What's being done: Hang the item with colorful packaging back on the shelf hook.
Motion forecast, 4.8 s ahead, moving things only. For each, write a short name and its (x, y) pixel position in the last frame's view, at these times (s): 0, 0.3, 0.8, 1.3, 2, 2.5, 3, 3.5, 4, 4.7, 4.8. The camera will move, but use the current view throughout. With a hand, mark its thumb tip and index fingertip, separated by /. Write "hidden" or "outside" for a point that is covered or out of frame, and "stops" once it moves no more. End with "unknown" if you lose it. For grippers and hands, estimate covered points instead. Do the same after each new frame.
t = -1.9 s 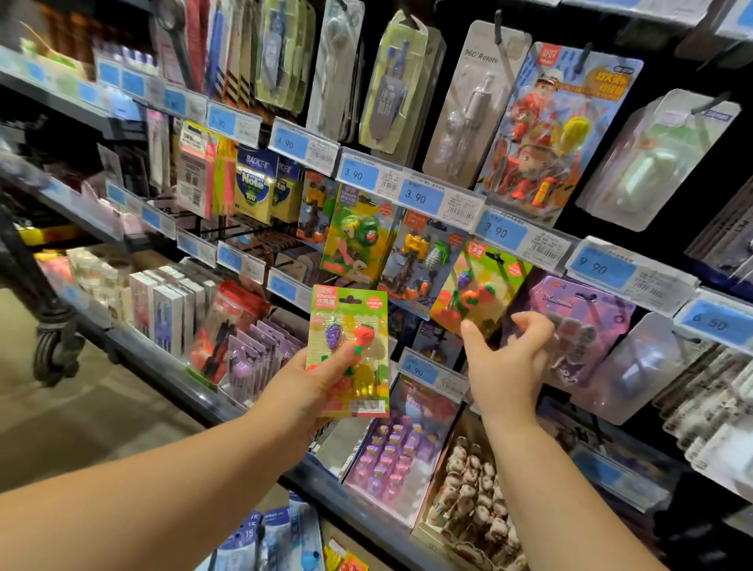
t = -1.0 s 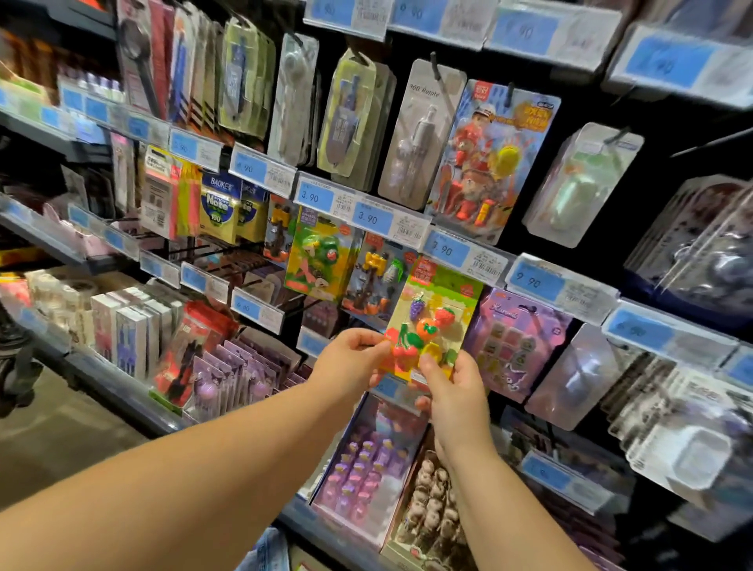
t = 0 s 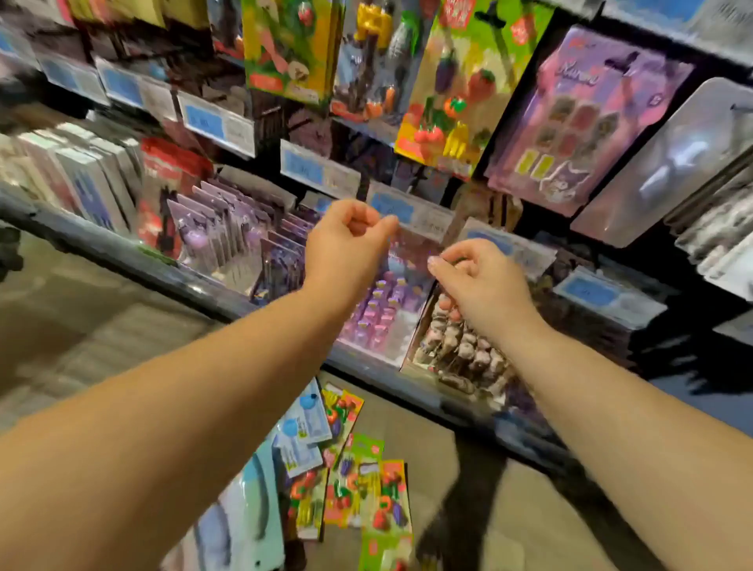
green fruit eraser pack: (389, 497) (389, 497) (379, 512) (340, 501) (271, 473) (272, 450) (270, 446) (241, 503) (215, 503) (254, 500) (271, 481)
green fruit eraser pack: (354, 479) (354, 479) (354, 479) (354, 479) (347, 494) (357, 484) (305, 426) (262, 448) (237, 449) (257, 441) (265, 420)
green fruit eraser pack: (307, 500) (307, 500) (307, 500) (307, 500) (307, 500) (307, 500) (307, 500) (307, 500) (291, 516) (324, 452) (318, 412)
left hand: (391, 214)/(377, 226) (317, 460)/(308, 451) (275, 527)/(285, 500) (316, 502)/(305, 472) (248, 489)/(248, 464) (250, 457)/(248, 457) (281, 441)/(279, 447) (270, 481)/(270, 467) (248, 493)/(239, 479) (271, 469)/(276, 452) (292, 440)/(291, 428)
right hand: (429, 256)/(438, 260) (378, 449)/(389, 455) (360, 541)/(403, 503) (337, 530)/(346, 465) (343, 503)/(381, 477) (352, 504)/(382, 468) (295, 445)/(326, 420) (320, 449)/(323, 445) (293, 510)/(330, 494) (332, 465)/(346, 439) (322, 421)/(339, 396)

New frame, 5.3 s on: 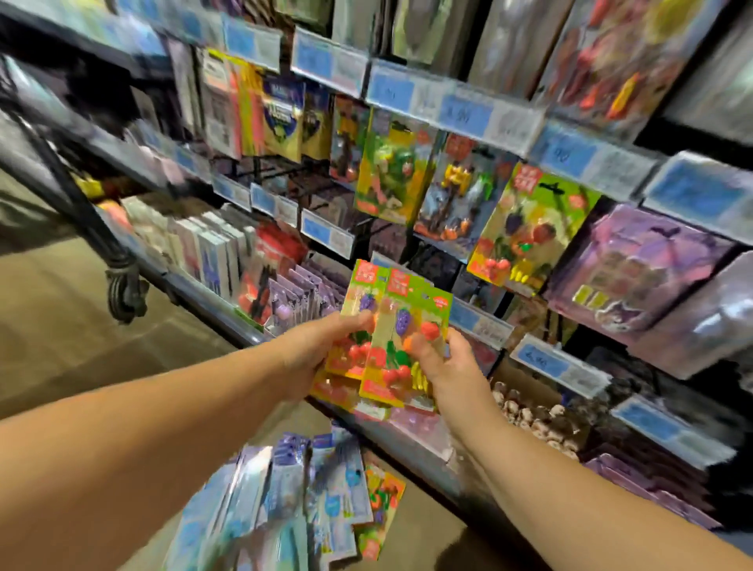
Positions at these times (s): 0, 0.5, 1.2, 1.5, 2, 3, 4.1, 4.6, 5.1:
green fruit eraser pack: (338, 386) (411, 362) (403, 326) (403, 330) (414, 347) (418, 300) (450, 290) (534, 240) (536, 230)
green fruit eraser pack: (362, 320) (412, 289) (398, 257) (404, 260) (418, 271) (540, 240) (544, 225) hidden hidden
green fruit eraser pack: (406, 339) (484, 303) (539, 234) (542, 229) (539, 224) hidden hidden hidden hidden
left hand: (373, 318)/(379, 337) (437, 289)/(438, 313) (415, 254)/(415, 269) (420, 261)/(419, 266) (444, 272)/(439, 274) (433, 277)/(428, 281) (456, 272)/(454, 272) (495, 253)/(503, 249) (494, 234)/(491, 228)
right hand: (413, 332)/(414, 325) (478, 303)/(484, 288) (533, 245)/(547, 238) (544, 234)/(556, 239) (462, 269)/(472, 277) (542, 270)/(561, 263) (453, 307)/(453, 291) (533, 261)/(539, 257) (535, 250)/(543, 250)

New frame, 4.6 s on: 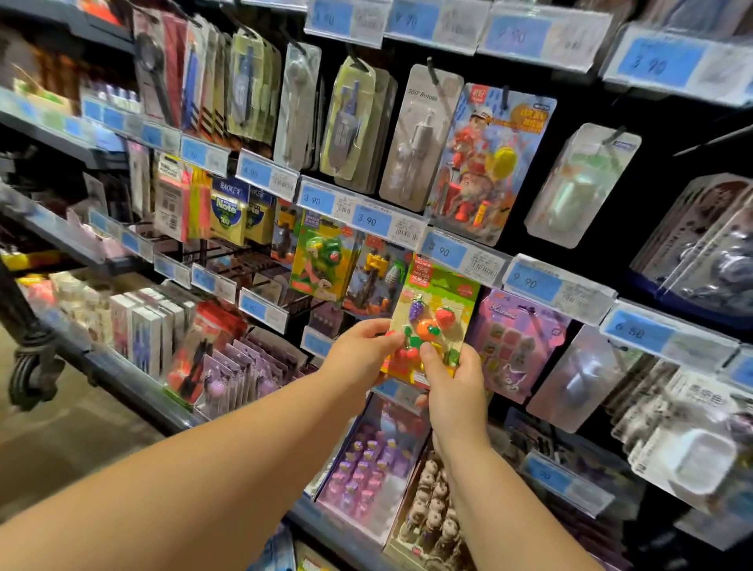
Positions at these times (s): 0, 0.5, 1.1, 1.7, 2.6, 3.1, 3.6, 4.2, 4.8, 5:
green fruit eraser pack: (429, 324) (435, 315) (433, 307) stops
green fruit eraser pack: hidden hidden hidden outside outside outside outside outside (272, 441) (291, 396)
green fruit eraser pack: outside outside outside outside outside outside outside outside (343, 521) (343, 467)
left hand: (403, 334)/(410, 330) (404, 318)/(403, 313) (399, 318)/(382, 325) outside outside outside outside outside (283, 449)/(272, 441) (308, 420)/(296, 406)
right hand: (429, 341)/(434, 337) (432, 331)/(440, 331) (441, 353)/(454, 368) outside outside outside outside outside (335, 493)/(342, 463) (339, 440)/(340, 406)

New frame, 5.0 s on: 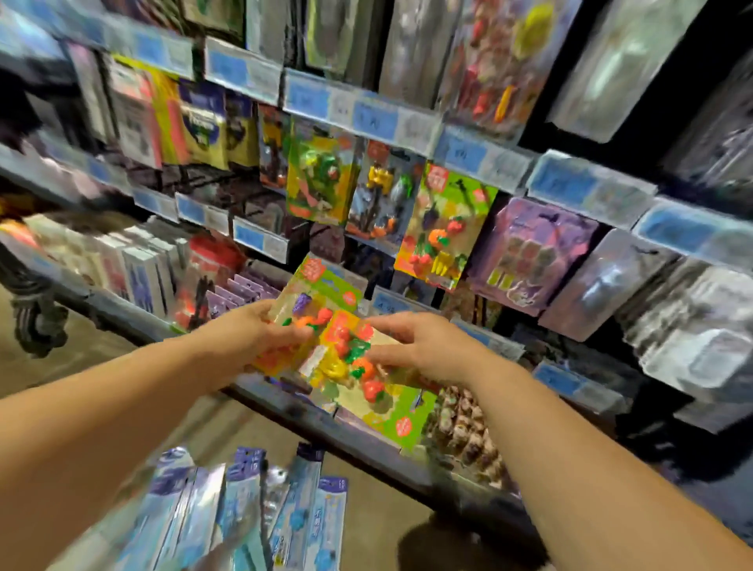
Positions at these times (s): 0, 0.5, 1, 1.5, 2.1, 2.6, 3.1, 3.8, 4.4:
green fruit eraser pack: (308, 312) (338, 310) (309, 269) (356, 285) (333, 269) (327, 274) (335, 268) (405, 252) (434, 230)
green fruit eraser pack: (371, 377) (408, 369) (394, 261) (425, 248) (453, 228) (450, 221) (450, 212) (468, 191) hidden
left hand: (329, 335)/(313, 323) (361, 347)/(353, 326) (336, 275)/(331, 261) (390, 297)/(374, 280) (357, 279)/(346, 264) (349, 283)/(341, 269) (357, 276)/(351, 262) (386, 263)/(385, 262) (407, 235)/(398, 222)
right hand: (362, 352)/(358, 321) (391, 345)/(388, 311) (396, 298)/(401, 285) (433, 263)/(422, 256) (470, 233)/(467, 221) (471, 224)/(461, 235) (450, 232)/(468, 257) (408, 255)/(409, 257) (438, 241)/(442, 244)

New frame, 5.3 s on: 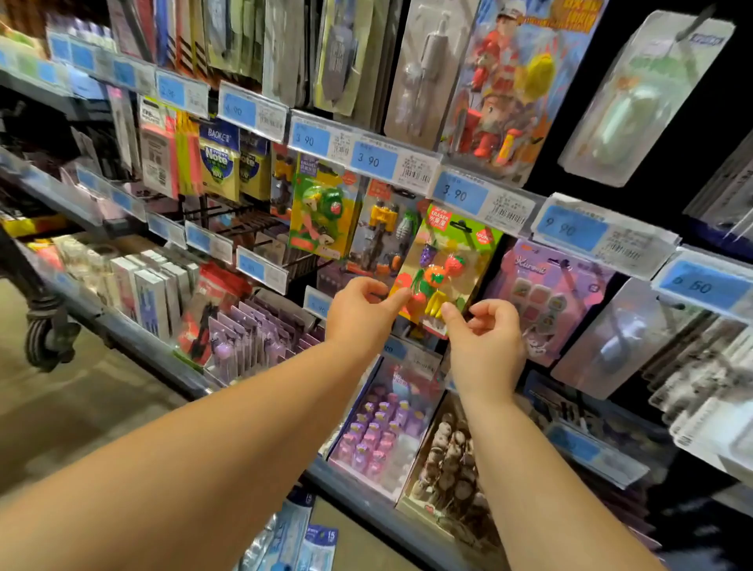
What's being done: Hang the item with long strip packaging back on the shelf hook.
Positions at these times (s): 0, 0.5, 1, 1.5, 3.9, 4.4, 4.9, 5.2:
bunch of long pastel blister packs: hidden outside outside outside (277, 379) (372, 446) (391, 422) (370, 399)
left hand: (410, 283)/(388, 288) (229, 527)/(222, 522) outside outside (302, 310)/(312, 329) (374, 376)/(388, 397) (363, 364)/(372, 379) (346, 346)/(339, 362)
right hand: (450, 298)/(471, 309) (312, 521)/(322, 524) outside outside (302, 412)/(320, 361) (368, 456)/(390, 384) (398, 440)/(420, 376) (395, 406)/(441, 359)

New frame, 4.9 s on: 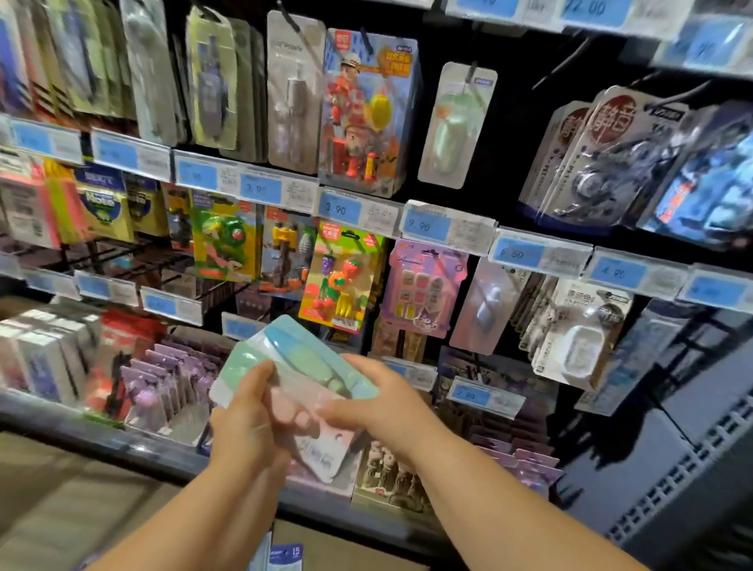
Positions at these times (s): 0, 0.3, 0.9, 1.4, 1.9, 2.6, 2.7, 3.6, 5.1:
bunch of long pastel blister packs: (296, 394) (286, 375) (294, 355) (301, 350) (314, 414) (313, 441) (314, 448) (322, 431) (289, 366)
left hand: (277, 361)/(288, 373) (258, 349)/(257, 367) (247, 336)/(265, 346) (212, 320)/(260, 346) (269, 367)/(284, 401) (272, 419)/(287, 434) (272, 428)/(289, 441) (299, 443)/(319, 433) (288, 384)/(300, 376)
right hand: (317, 415)/(330, 359) (309, 388)/(344, 340) (323, 356)/(343, 320) (341, 357)/(346, 317) (339, 393)/(330, 360) (339, 400)/(322, 375) (340, 405)/(324, 380) (331, 367)/(348, 352) (287, 381)/(316, 315)

